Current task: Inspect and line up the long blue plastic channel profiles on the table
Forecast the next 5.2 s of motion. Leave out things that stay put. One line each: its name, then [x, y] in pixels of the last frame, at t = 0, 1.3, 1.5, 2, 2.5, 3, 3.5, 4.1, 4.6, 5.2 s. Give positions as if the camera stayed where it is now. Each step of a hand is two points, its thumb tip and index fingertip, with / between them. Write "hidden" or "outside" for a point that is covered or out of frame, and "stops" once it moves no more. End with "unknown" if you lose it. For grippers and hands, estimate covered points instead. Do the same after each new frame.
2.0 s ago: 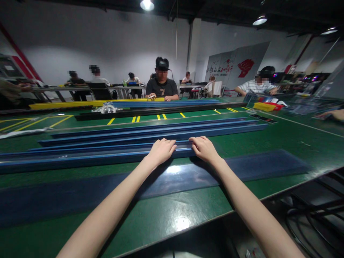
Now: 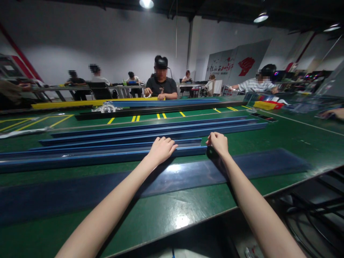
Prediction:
left hand: [177, 146]/[173, 147] [180, 153]/[181, 150] [181, 153]/[181, 150] [180, 153]/[180, 152] [180, 153]/[179, 153] [179, 153]/[179, 153] [179, 153]/[179, 152] [180, 153]/[177, 153] stops
right hand: [211, 135]/[207, 139] [199, 144]/[203, 148] [201, 145]/[204, 148] [201, 143]/[204, 147] [203, 144]/[205, 148] [203, 142]/[205, 146] [202, 144]/[204, 147] stops

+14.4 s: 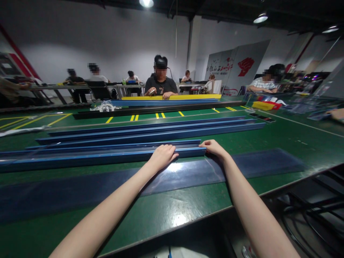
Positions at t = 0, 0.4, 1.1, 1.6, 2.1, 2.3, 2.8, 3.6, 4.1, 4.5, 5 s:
long blue plastic channel profile: [104, 156] [103, 156] [103, 156] [103, 155] [103, 156] [103, 155] [110, 153] [112, 154] [119, 153] stops
right hand: [198, 146]/[201, 150] [198, 146]/[201, 150] [202, 142]/[204, 147] [190, 141]/[194, 147] [185, 151]/[188, 153] [187, 150]/[190, 152] [197, 148]/[199, 150] [183, 152]/[188, 151] [192, 150]/[197, 151] [191, 151]/[195, 150] [191, 151]/[192, 147]

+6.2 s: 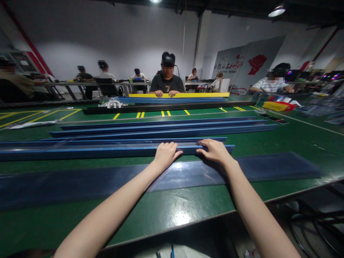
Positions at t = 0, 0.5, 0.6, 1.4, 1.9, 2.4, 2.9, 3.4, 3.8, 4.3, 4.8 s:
long blue plastic channel profile: [127, 149] [127, 149] [127, 149] [128, 149] [128, 149] [127, 149] [127, 149] [128, 149] [128, 149] [129, 149] [139, 148]
right hand: [198, 150]/[198, 146] [198, 150]/[198, 146] [197, 150]/[198, 146] [191, 150]/[191, 146] [192, 150]/[192, 146] [193, 149]/[195, 148] [192, 148]/[194, 149] [190, 149]/[192, 150] [191, 149]/[191, 150] [192, 149]/[192, 150] [205, 148]/[206, 150]

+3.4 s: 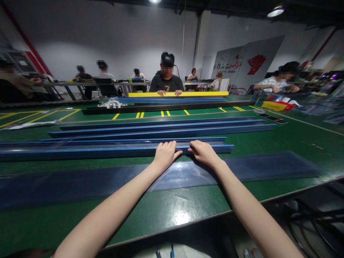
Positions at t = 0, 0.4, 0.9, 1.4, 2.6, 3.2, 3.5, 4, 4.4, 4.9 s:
long blue plastic channel profile: [127, 149] [127, 149] [128, 149] [139, 148] [139, 148] [144, 148] [147, 148] stops
right hand: [189, 149]/[191, 150] [190, 149]/[190, 149] [191, 149]/[191, 149] [204, 147]/[205, 150] [189, 149]/[192, 149] [198, 147]/[201, 148] [200, 147]/[204, 148] [200, 148]/[203, 148] [195, 149]/[197, 146] [194, 150]/[193, 145]

